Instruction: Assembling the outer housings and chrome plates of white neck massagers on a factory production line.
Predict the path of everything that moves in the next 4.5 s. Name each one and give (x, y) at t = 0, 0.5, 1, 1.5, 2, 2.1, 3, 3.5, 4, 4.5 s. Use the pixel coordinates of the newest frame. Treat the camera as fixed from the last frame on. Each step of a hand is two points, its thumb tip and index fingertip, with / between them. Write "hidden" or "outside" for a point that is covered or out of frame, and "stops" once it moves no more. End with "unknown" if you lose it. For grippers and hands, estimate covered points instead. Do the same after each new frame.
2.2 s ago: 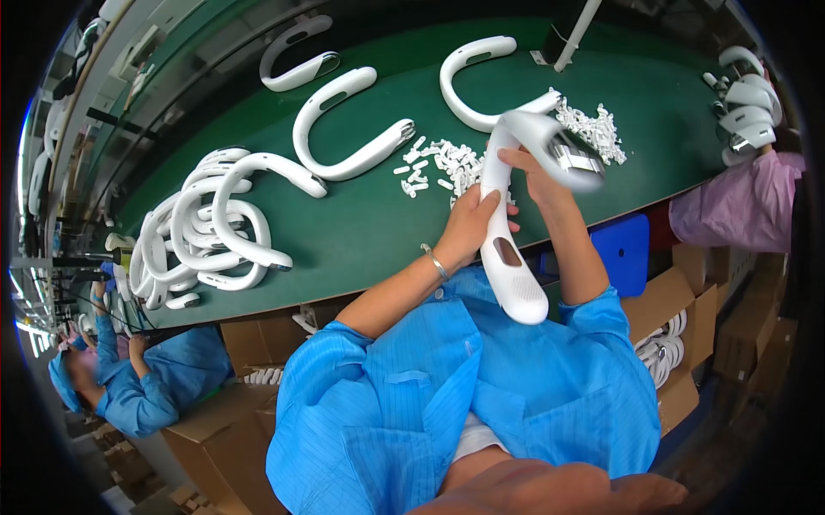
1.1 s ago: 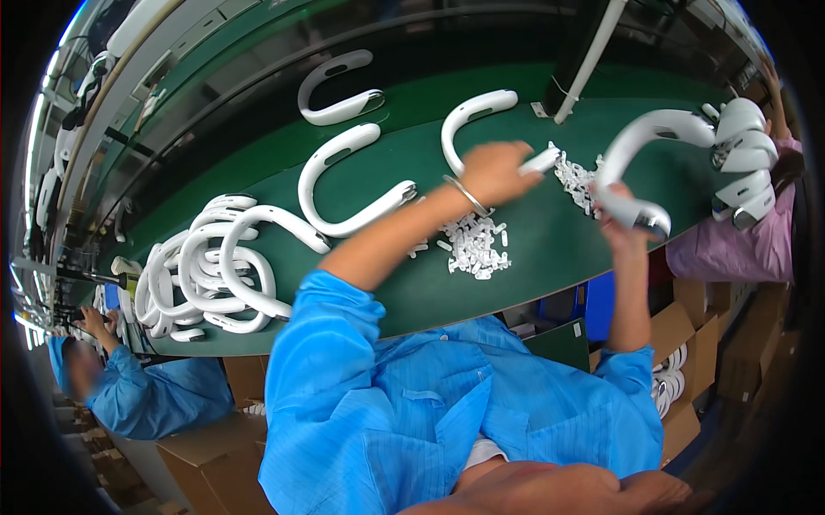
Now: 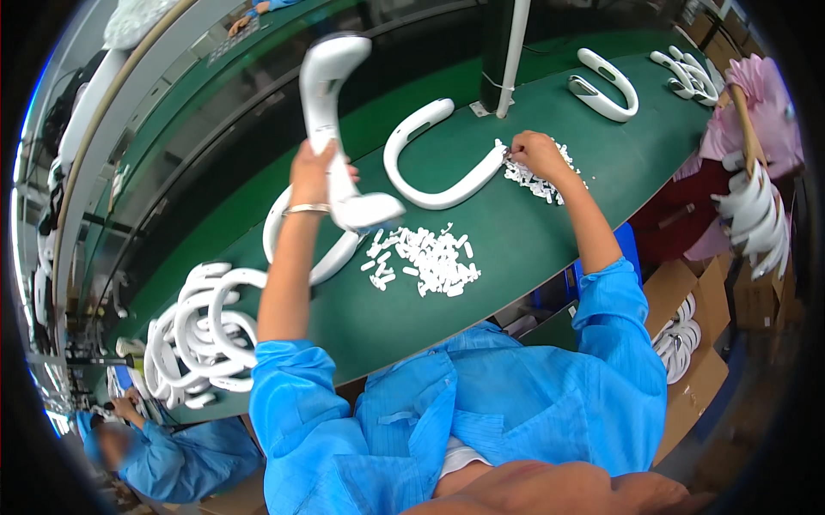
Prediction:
white neck massager with chrome tips: (324, 139) (414, 283) (395, 302) (396, 272) (413, 280) (415, 283) (411, 288) (404, 303) (402, 295) (395, 293)
small white plastic cover: hidden (535, 140) (523, 157) (508, 177) (492, 199) (478, 216) hidden hidden hidden hidden
left hand: (334, 141)/(332, 141) (435, 200)/(435, 189) (447, 216)/(439, 190) (441, 231)/(433, 206) (452, 239)/(450, 227) (456, 240)/(454, 227) (446, 247)/(453, 229) (455, 255)/(459, 234) (452, 256)/(458, 241) (428, 261)/(425, 248)
right hand: (519, 154)/(520, 150) (538, 139)/(535, 136) (480, 191)/(478, 164) (503, 197)/(501, 188) (502, 202)/(500, 198) (492, 213)/(487, 209) (470, 246)/(468, 229) (472, 252)/(465, 229) (478, 250)/(471, 233) (477, 249)/(468, 243)

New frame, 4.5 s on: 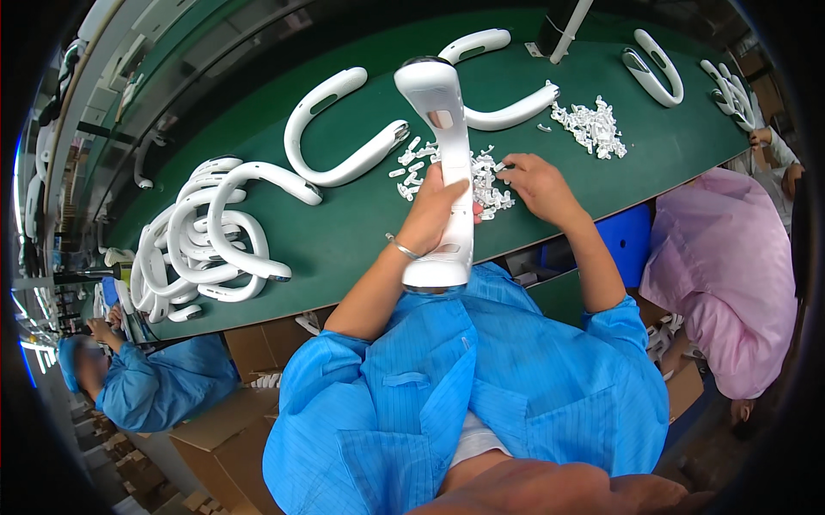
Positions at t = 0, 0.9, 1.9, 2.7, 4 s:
white neck massager with chrome tips: (456, 180) (462, 163) (506, 158) (606, 119) (690, 95)
white neck massager with chrome tips: (456, 106) (456, 106) (456, 106) (456, 106) (478, 110)
left hand: (466, 179)/(463, 167) (460, 188)/(474, 173) (498, 211)/(490, 162) (535, 112)/(525, 80) (471, 74)/(476, 83)
right hand: (515, 179)/(507, 172) (494, 202)/(486, 199) (508, 212)/(509, 173) (603, 162)/(578, 156) (604, 104)/(600, 100)

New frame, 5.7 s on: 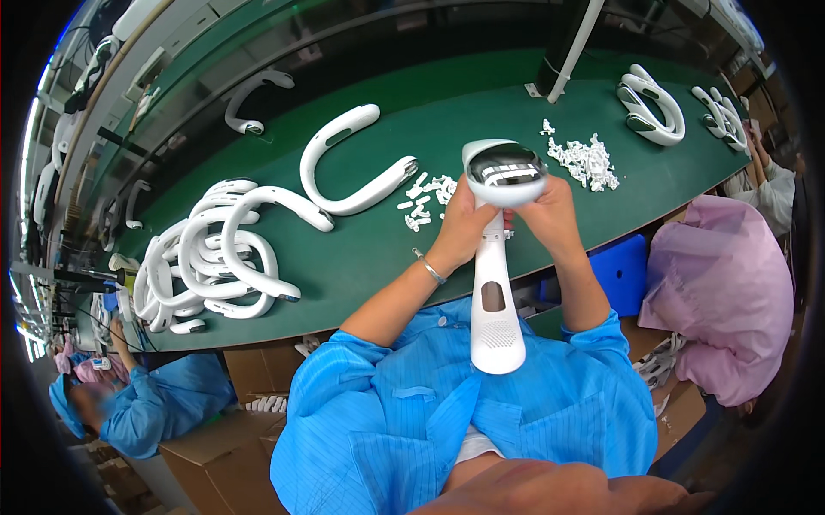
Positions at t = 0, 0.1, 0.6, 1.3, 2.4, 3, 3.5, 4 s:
white neck massager with chrome tips: (483, 187) (484, 183) (490, 187) (458, 193) (489, 187) (501, 185) (504, 183) (672, 109)
left hand: (498, 201)/(495, 174) (495, 199)/(492, 173) (494, 202)/(500, 185) (460, 225)/(461, 217) (490, 239)/(487, 205) (496, 236)/(496, 201) (499, 229)/(502, 201) (493, 103)/(473, 73)
right hand: (507, 192)/(501, 184) (506, 200)/(507, 181) (512, 201)/(499, 179) (518, 238)/(512, 229) (494, 240)/(493, 235) (507, 232)/(503, 201) (521, 228)/(507, 210) (648, 134)/(641, 135)

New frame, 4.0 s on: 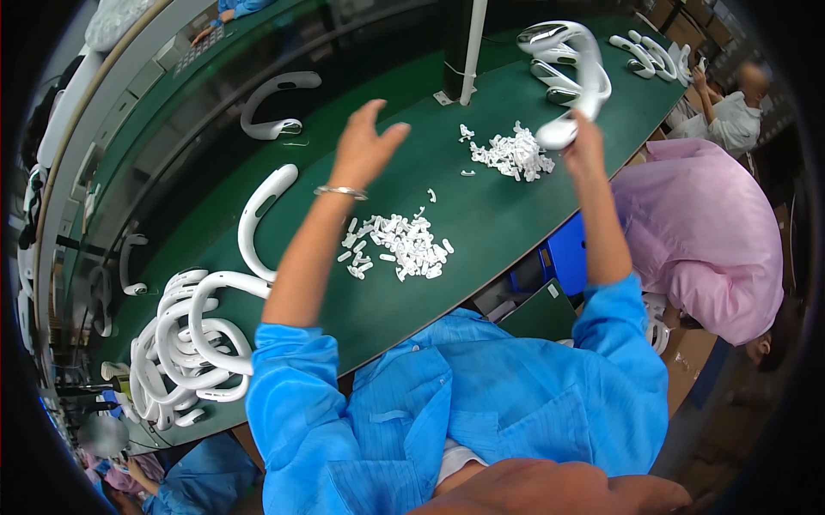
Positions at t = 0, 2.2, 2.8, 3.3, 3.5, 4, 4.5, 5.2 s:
white neck massager with chrome tips: (246, 118) (408, 191) (400, 194) (402, 199) (401, 200) (411, 209) (389, 202) (397, 202)
small white plastic cover: hidden (419, 181) (423, 199) (420, 193) (418, 200) hidden hidden hidden
left hand: (404, 129)/(378, 102) (422, 182)/(418, 169) (421, 194)/(412, 171) (430, 202)/(420, 179) (427, 204)/(417, 181) (422, 209)/(419, 185) (392, 187)/(398, 185) (396, 201)/(408, 203)
right hand: (576, 107)/(569, 110) (434, 184)/(427, 181) (436, 202)/(426, 189) (434, 192)/(430, 184) (431, 198)/(427, 191) (459, 205)/(454, 182) (439, 177)/(429, 164) (428, 240)/(423, 238)

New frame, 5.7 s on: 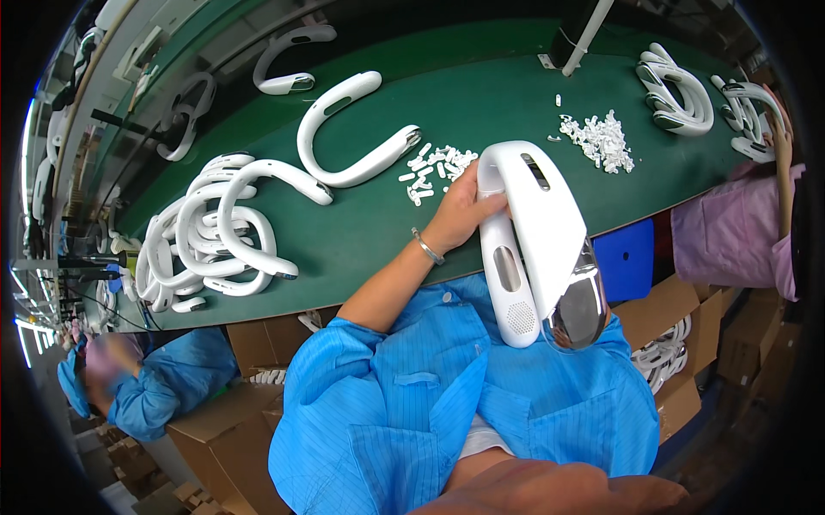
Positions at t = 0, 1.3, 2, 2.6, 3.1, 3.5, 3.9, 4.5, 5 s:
white neck massager with chrome tips: (492, 165) (503, 123) (696, 96) stops
white neck massager with chrome tips: (259, 73) (259, 73) (259, 73) (322, 40) (315, 30) (440, 93) (481, 102) (504, 118) (507, 122)
left hand: (494, 189)/(498, 157) (516, 166)/(518, 129) (401, 33)/(383, 16) (332, 45)/(328, 50) (339, 47)/(341, 45) (434, 95)/(434, 96) (475, 108)/(476, 102) (491, 135)/(490, 109) (505, 134)/(497, 108)
right hand: (513, 192)/(509, 175) (543, 187)/(536, 163) (682, 106)/(698, 124) (680, 125)/(688, 138) (563, 114)/(566, 112) (557, 105)/(556, 95) (558, 92)/(557, 87) (523, 127)/(515, 121) (515, 129)/(512, 124)

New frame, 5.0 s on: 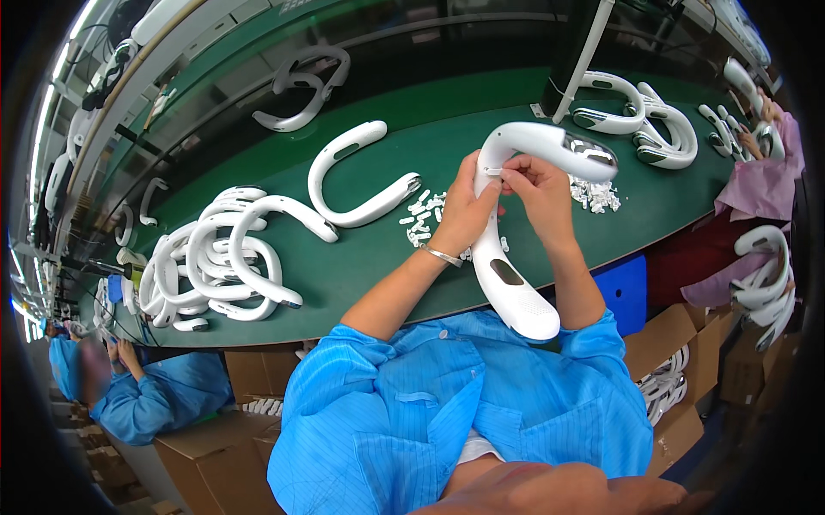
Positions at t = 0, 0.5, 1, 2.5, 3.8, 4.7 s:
white neck massager with chrome tips: (489, 167) (494, 176) (485, 181) (299, 227) (385, 205) (419, 214)
pair of white neck massagers: (304, 88) (304, 88) (304, 88) (407, 94) (478, 133) (478, 133)
left hand: (495, 180)/(489, 156) (501, 187)/(496, 159) (500, 192)/(500, 172) (333, 223)/(318, 214) (394, 211)/(403, 208) (453, 265)/(437, 217)
right hand: (504, 174)/(502, 170) (511, 192)/(511, 172) (515, 190)/(515, 164) (438, 97)/(423, 93) (504, 210)/(500, 198) (458, 256)/(452, 248)

